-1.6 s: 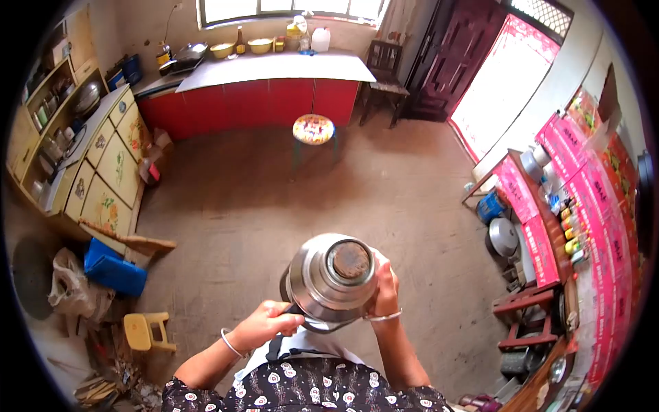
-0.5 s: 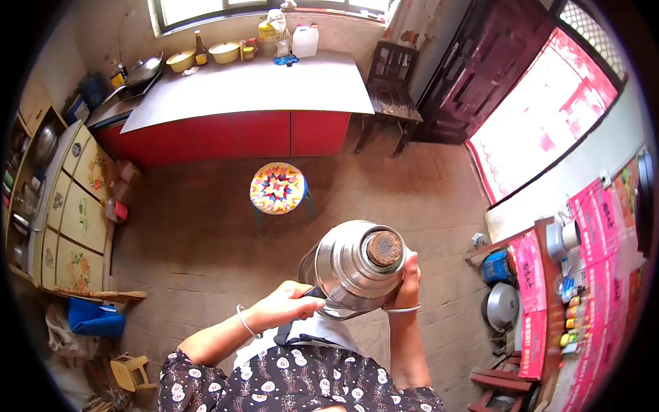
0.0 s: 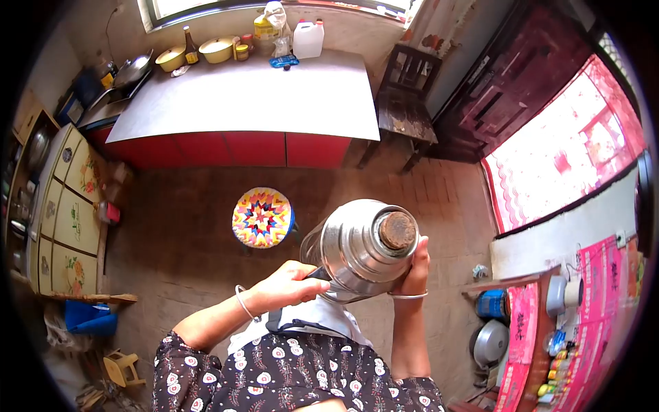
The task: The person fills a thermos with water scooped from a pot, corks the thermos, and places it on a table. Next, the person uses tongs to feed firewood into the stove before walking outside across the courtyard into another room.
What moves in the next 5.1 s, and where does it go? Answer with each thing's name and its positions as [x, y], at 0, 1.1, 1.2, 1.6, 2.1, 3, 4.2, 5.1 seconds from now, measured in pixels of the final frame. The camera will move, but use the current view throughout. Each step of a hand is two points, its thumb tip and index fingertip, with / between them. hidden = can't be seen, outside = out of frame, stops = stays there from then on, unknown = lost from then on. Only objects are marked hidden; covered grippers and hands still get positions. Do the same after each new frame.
steel thermos with cork: [364, 249] [369, 71] [368, 68] [364, 52] [356, 34] [349, 20] hidden hidden
left hand: [325, 287]/[316, 297] [357, 85]/[356, 92] [360, 79]/[358, 86] [359, 63]/[359, 68] [351, 40]/[350, 44] [347, 22]/[345, 28] [343, 219]/[343, 223] unknown
right hand: [429, 241]/[402, 229] [394, 60]/[380, 65] [391, 58]/[377, 62] [382, 40]/[370, 46] [373, 25]/[361, 31] [387, 78]/[385, 84] [293, 212]/[290, 219] [199, 371]/[203, 368]

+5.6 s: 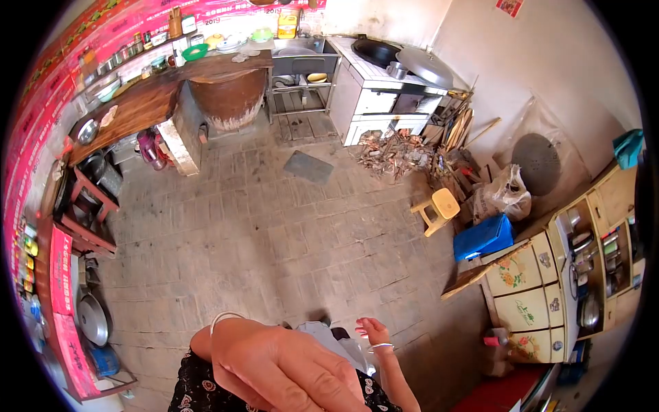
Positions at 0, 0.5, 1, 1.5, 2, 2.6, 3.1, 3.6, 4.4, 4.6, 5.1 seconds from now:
steel water ladle: [396, 70] [396, 70] [396, 70] [396, 70] [396, 67] [338, 39] [263, 34] [245, 49] [242, 51] [246, 45] [299, 27]
dark wooden cover board: [229, 67] [229, 67] [229, 67] [229, 67] [229, 67] [230, 71] [226, 73] [222, 78] [222, 81] [223, 77] [228, 75]
left hand: outside [364, 119]/[371, 121] [318, 71]/[325, 70] [321, 55]/[324, 57] [304, 60]/[305, 63] [259, 62]/[263, 69] [247, 69]/[252, 73] [238, 77]/[243, 81] [238, 81]/[243, 85] [238, 75]/[243, 77] [249, 67]/[255, 72]
right hand: [364, 320]/[360, 320] [382, 199]/[377, 204] [360, 112]/[356, 116] [383, 69]/[384, 73] [389, 70]/[389, 72] [344, 44]/[345, 46] [276, 35]/[277, 37] [251, 52]/[254, 52] [251, 52]/[252, 53] [257, 47]/[258, 48] [307, 33]/[307, 35]

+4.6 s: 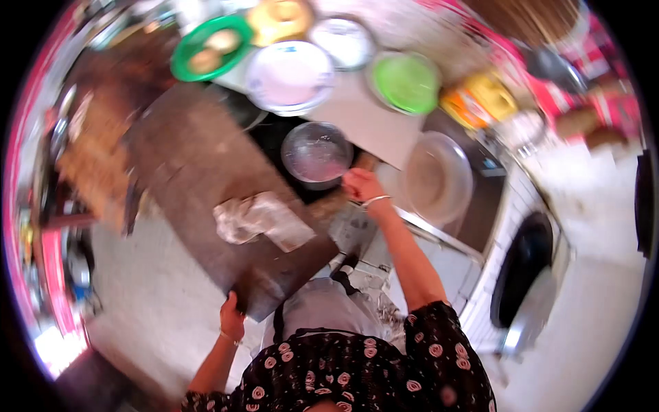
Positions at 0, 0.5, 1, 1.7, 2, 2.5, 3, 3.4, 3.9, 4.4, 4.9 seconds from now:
steel water ladle: [316, 154] [484, 240] [526, 307] [536, 327] [543, 322] [463, 218] [376, 147] stops
dark wooden cover board: [229, 196] [246, 198] [255, 182] [258, 182] [256, 180] [267, 176] [257, 169] stops
left hand: [231, 290]/[243, 295] [265, 283]/[280, 281] [279, 258]/[292, 265] [290, 262]/[300, 269] [289, 259]/[300, 265] [311, 255]/[316, 261] [264, 286]/[270, 291] [254, 346]/[261, 346] [307, 326]/[306, 326] [404, 379]/[401, 377] [452, 367]/[463, 361]
right hand: [345, 174]/[347, 183] [472, 269]/[466, 278] [519, 319]/[513, 322] [528, 331]/[527, 335] [533, 332]/[531, 331] [471, 246]/[466, 251] [384, 177]/[390, 171] [389, 225]/[394, 217] [402, 346]/[404, 342] [387, 397]/[385, 394] [412, 391]/[410, 388]

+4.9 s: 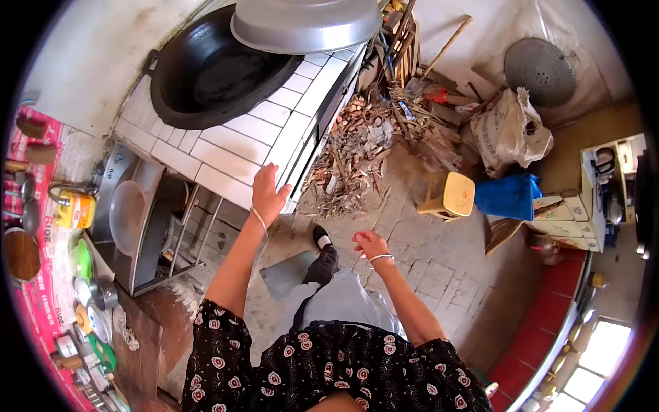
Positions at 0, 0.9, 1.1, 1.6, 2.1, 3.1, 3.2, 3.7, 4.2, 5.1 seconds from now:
long iron fire tongs: hidden hidden hidden [364, 60] [333, 137] [357, 164] [378, 174] [385, 157] [389, 162] [404, 159]
woven bunch of thin wood strips: [379, 132] [379, 132] [379, 132] [379, 132] [379, 132] [379, 132] [379, 132] [379, 132] [391, 138] [407, 125]
left hand: [287, 187]/[275, 168] [302, 134]/[290, 105] [302, 133]/[292, 103] [307, 129]/[295, 104] [314, 131]/[293, 107] [304, 138]/[277, 117] [309, 136]/[285, 114] [315, 133]/[291, 112] [324, 129]/[304, 106] [314, 130]/[303, 103]
right hand: [357, 238]/[354, 239] [346, 110]/[345, 110] [343, 104]/[344, 102] [357, 67]/[357, 69] [347, 142]/[347, 136] [376, 187]/[385, 186] [393, 197]/[402, 197] [393, 177]/[400, 178] [399, 187]/[403, 188] [415, 198]/[416, 199]

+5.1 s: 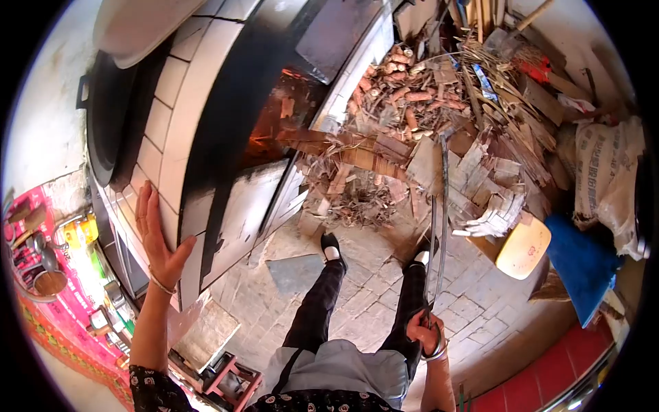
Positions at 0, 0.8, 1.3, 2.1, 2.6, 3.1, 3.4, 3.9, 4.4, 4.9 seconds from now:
long iron fire tongs: [439, 227] [314, 182] [274, 193] [303, 189] [314, 175] [289, 156] [318, 188] [408, 212] [376, 205] [362, 199]
woven bunch of thin wood strips: [458, 183] [342, 124] [291, 126] [280, 111] [283, 109] hidden hidden hidden hidden hidden
flat grey wood slat: hidden hidden [389, 171] [389, 171] [389, 171] [389, 171] [389, 171] [389, 171] [357, 156] [354, 160]
left hand: [191, 237]/[155, 190] [194, 232]/[158, 186] [194, 231]/[157, 185] [200, 230]/[160, 185] [194, 237]/[151, 200] [191, 239]/[148, 201] [190, 235]/[150, 197] [179, 241]/[145, 211] [195, 233]/[154, 195] [181, 238]/[145, 206]
right hand: [411, 328]/[415, 326] [300, 262]/[306, 266] [268, 228]/[281, 241] [336, 236]/[342, 231] [337, 223]/[345, 219] [310, 196]/[309, 190] [363, 244]/[368, 234] [424, 259]/[434, 254] [393, 250]/[401, 247] [375, 235]/[382, 234]

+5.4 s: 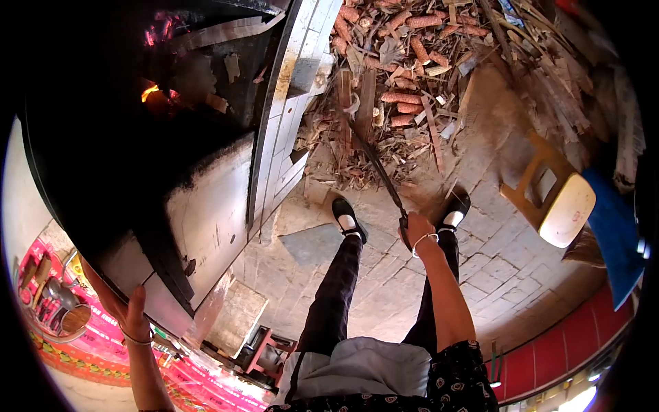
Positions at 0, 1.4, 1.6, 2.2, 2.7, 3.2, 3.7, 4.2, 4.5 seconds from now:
long iron fire tongs: [377, 167] [380, 241] [366, 227] [347, 185] [357, 123] [289, 122] [209, 66] [269, 142] [399, 180]
flat grey wood slat: [364, 105] [313, 146] [287, 147] [270, 135] [285, 100] [239, 117] hidden hidden hidden
flat reddish-brown wood slat: [344, 113] [251, 170] [214, 165] [186, 129] [201, 92] [180, 107] hidden hidden hidden
right hand: [402, 226]/[410, 222] [468, 304]/[478, 293] [475, 286]/[484, 271] [482, 254]/[494, 231] [512, 184]/[525, 160] [378, 166]/[392, 144] [201, 122]/[203, 109] [349, 198]/[355, 181] [420, 237]/[427, 225]

